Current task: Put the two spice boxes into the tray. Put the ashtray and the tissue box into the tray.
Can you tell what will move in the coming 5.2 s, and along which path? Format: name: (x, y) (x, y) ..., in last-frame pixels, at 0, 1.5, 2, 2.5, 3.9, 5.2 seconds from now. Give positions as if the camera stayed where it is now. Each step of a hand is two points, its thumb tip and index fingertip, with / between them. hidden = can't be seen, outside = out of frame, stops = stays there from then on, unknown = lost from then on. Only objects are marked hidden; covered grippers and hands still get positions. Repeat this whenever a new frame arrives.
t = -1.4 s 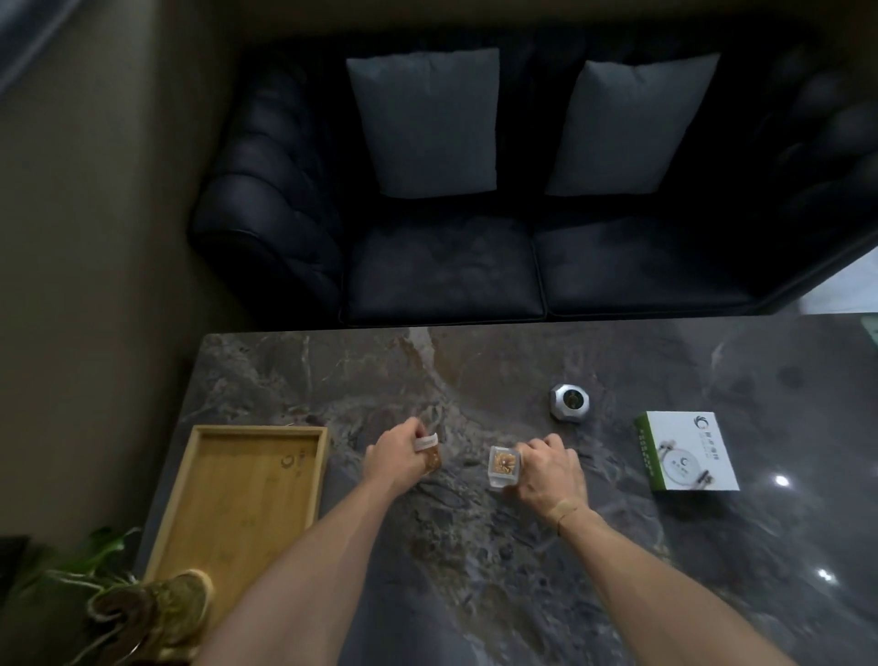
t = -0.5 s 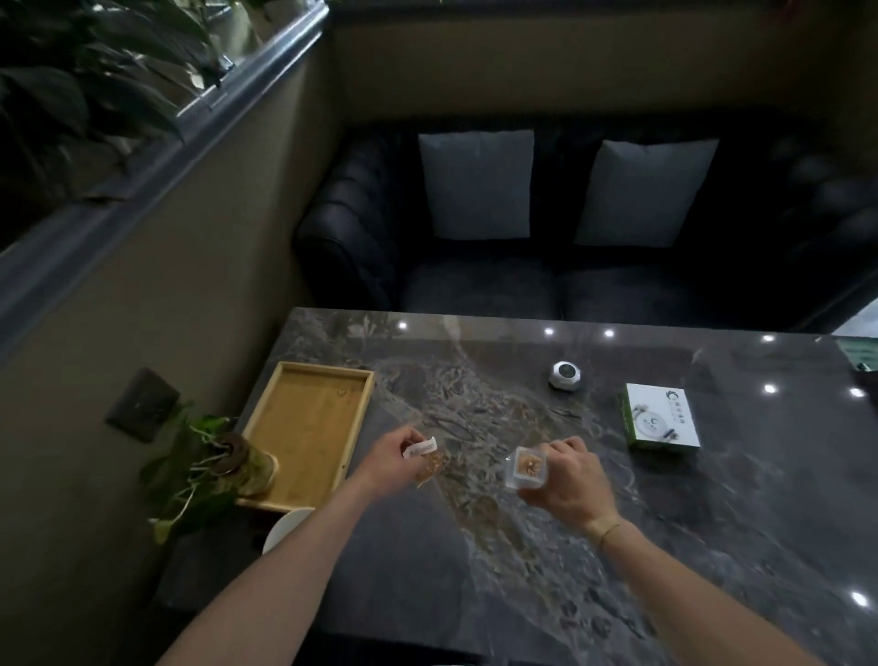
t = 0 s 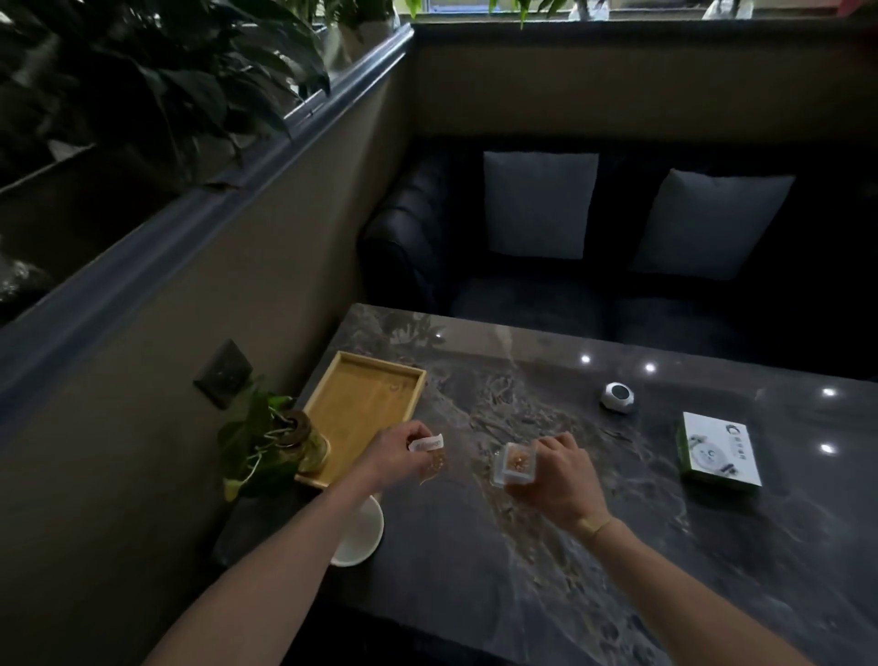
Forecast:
small clear spice box with white label: (429, 452) (343, 376) (345, 375) (343, 375) (349, 369) (342, 372)
tall clear square spice box: (516, 464) (366, 386) (362, 386) (359, 379) (366, 364) (365, 365)
left hand: (434, 455)/(430, 449) (340, 369)/(347, 368) (343, 367)/(347, 361) (340, 380)/(344, 368) (344, 380)/(348, 364) (410, 438)/(415, 421)
right hand: (503, 482)/(521, 455) (359, 395)/(373, 388) (358, 390)/(373, 382) (352, 390)/(364, 368) (360, 373)/(375, 354) (503, 481)/(514, 470)

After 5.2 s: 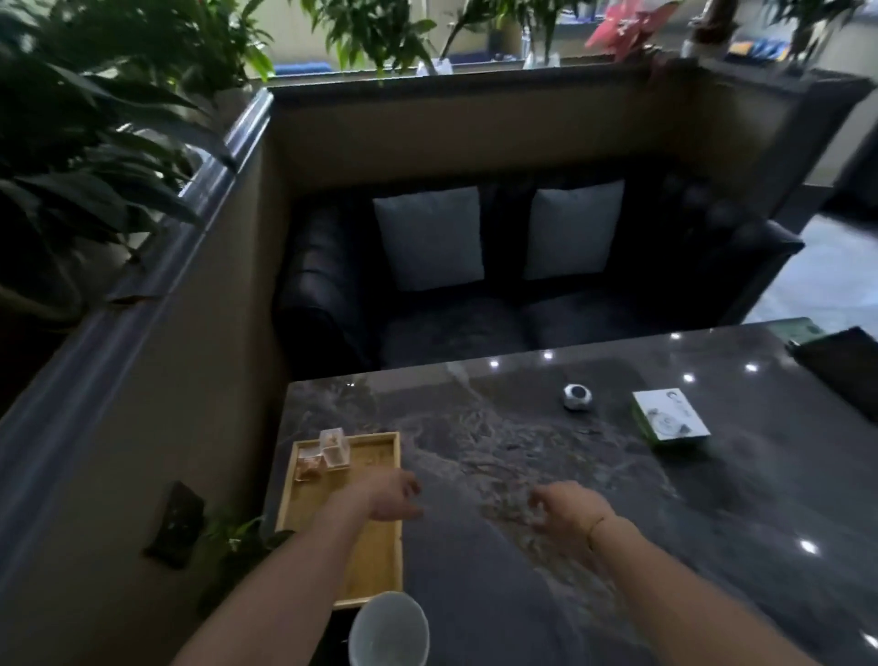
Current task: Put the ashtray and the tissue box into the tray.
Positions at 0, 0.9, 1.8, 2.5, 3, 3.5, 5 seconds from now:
silver faceted ashtray: (576, 397) (576, 397) (576, 397) (576, 397) (579, 399) (579, 404) (564, 501)
white and green tissue box: (669, 416) (669, 416) (669, 416) (668, 417) (664, 423) (662, 422) (656, 455)
left hand: (428, 512)/(422, 491) (597, 580)/(587, 558) (576, 483)/(563, 477) (586, 430)/(568, 411) (581, 412)/(576, 383) (585, 412)/(575, 391) (588, 517)/(553, 484)
right hand: (534, 519)/(535, 503) (792, 651)/(780, 623) (712, 488)/(699, 473) (692, 440)/(666, 382) (686, 443)/(659, 384) (681, 438)/(659, 385) (695, 492)/(643, 411)

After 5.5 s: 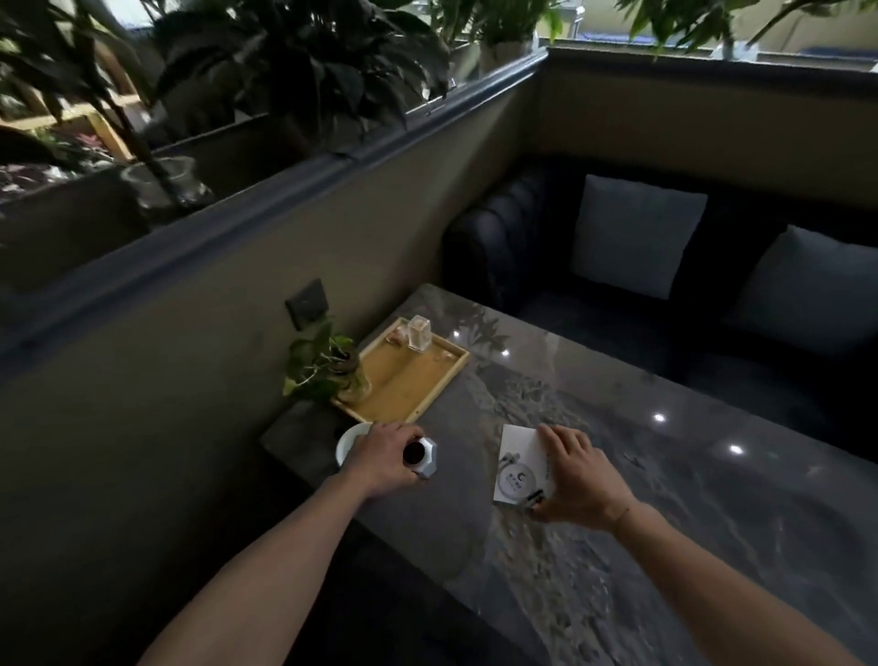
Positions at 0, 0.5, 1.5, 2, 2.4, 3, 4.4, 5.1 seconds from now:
silver faceted ashtray: (418, 455) (348, 445) (391, 379) (408, 353) (417, 334) (441, 346) (447, 357) (443, 354)
white and green tissue box: (525, 466) (442, 455) (442, 377) (454, 376) (422, 377) (393, 378) (400, 377) (402, 374)
left hand: (427, 475)/(423, 436) (345, 463)/(352, 420) (386, 392)/(397, 363) (402, 364)/(417, 341) (411, 343)/(424, 323) (435, 353)/(449, 335) (440, 358)/(456, 343) (392, 358)/(407, 342)
right hand: (526, 513)/(540, 421) (441, 499)/(463, 411) (438, 412)/(466, 350) (446, 406)/(481, 356) (411, 404)/(448, 360) (379, 400)/(421, 360) (385, 398)/(427, 358) (403, 388)/(433, 359)

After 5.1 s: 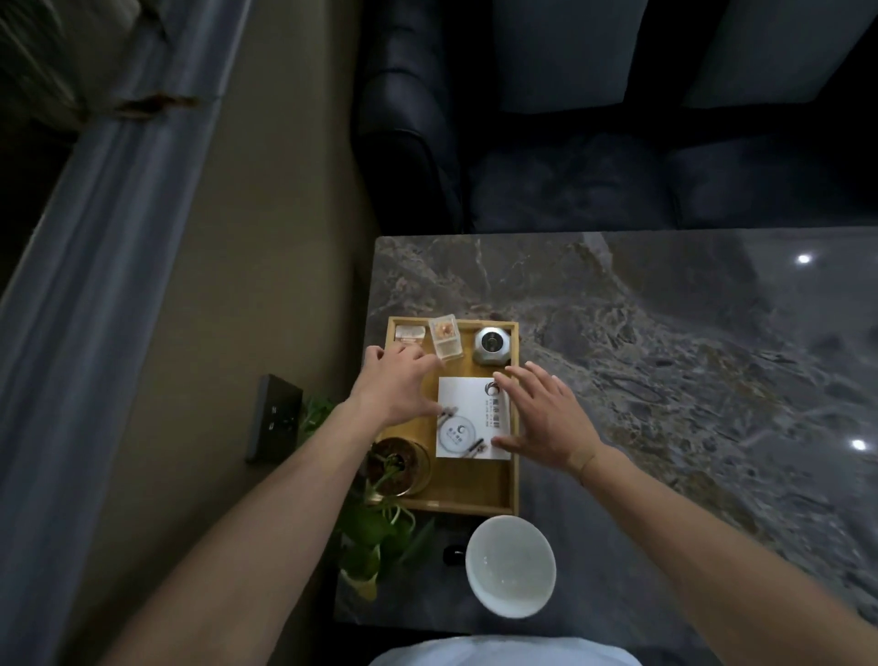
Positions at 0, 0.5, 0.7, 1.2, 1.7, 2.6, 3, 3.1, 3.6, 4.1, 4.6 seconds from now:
white and green tissue box: (473, 417) (476, 420) (476, 424) (476, 462) stops
left hand: (448, 405)/(445, 363) (451, 415)/(453, 376) (453, 419)/(452, 381) (457, 449)/(454, 417) (462, 429)/(451, 400) (436, 336)/(434, 315) (435, 335)/(432, 311) (435, 335)/(432, 310) (471, 336)/(466, 305) (495, 347)/(491, 320) (492, 345)/(490, 322)
right hand: (488, 437)/(497, 368) (498, 436)/(500, 376) (498, 440)/(499, 381) (498, 471)/(497, 415) (490, 434)/(497, 389) (447, 342)/(453, 317) (442, 341)/(452, 316) (443, 341)/(452, 317) (497, 357)/(505, 307) (502, 362)/(508, 325) (503, 362)/(506, 326)

